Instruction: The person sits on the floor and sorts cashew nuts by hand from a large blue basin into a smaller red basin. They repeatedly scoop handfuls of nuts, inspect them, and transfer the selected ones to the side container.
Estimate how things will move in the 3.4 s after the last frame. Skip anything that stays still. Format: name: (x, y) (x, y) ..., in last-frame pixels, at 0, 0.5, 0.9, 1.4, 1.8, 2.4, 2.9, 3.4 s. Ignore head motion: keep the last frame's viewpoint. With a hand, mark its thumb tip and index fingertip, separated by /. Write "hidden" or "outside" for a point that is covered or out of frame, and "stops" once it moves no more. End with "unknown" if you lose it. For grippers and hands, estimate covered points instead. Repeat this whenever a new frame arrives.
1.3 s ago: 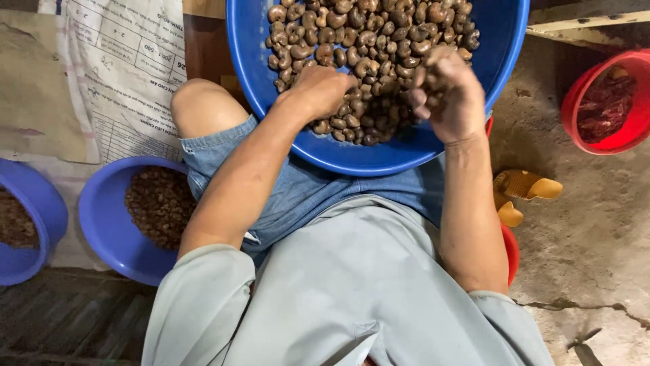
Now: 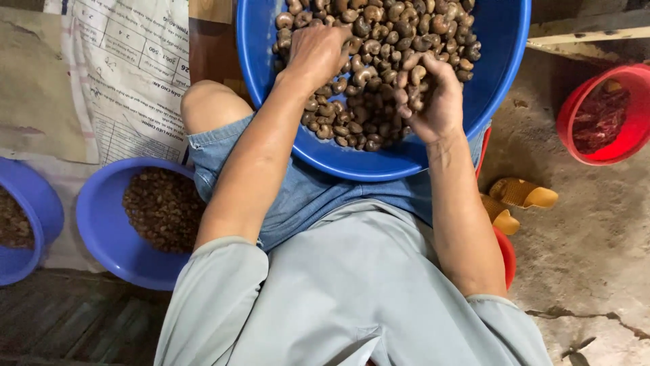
handful of cashew nuts: (416, 88) (391, 91) (423, 103) (474, 123) (494, 186) (457, 223) hidden hidden
left hand: (347, 54)/(347, 40) (359, 52)/(354, 39) (394, 89)/(406, 70) (339, 34)/outside (314, 84)/(314, 84) (327, 73)/(328, 66) (325, 76)/(324, 69) (268, 77)/(250, 47)
right hand: (427, 57)/(409, 66) (418, 56)/(383, 62) (397, 62)/(381, 68) (501, 90)/(472, 99) (515, 172)/(501, 169) (468, 210)/(461, 210) (451, 251)/(450, 263) (459, 176)/(449, 171)

